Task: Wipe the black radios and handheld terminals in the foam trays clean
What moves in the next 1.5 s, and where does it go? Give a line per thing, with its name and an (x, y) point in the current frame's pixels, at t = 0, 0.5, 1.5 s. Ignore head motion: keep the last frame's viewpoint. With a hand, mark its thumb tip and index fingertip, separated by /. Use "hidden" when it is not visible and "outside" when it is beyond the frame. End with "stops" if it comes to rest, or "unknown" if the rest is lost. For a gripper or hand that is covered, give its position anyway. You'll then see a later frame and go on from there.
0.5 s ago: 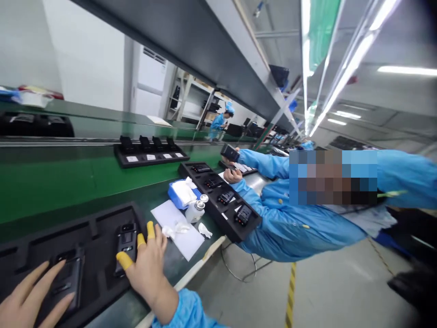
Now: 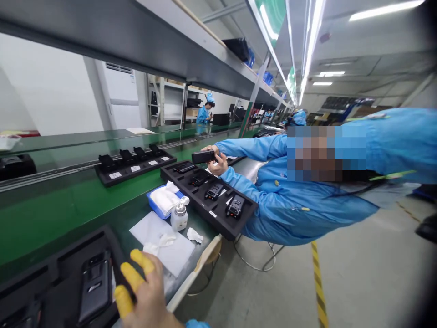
right hand: (123, 290)/(125, 266) (216, 233)/(211, 222) (210, 224)/(208, 214)

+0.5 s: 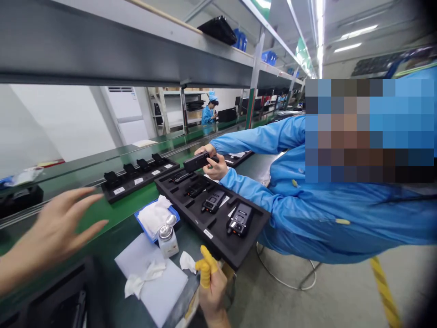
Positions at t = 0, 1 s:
left hand: (117, 206)/(118, 186) (190, 174)/(188, 162)
right hand: (206, 266)/(201, 248) (200, 251)/(197, 237)

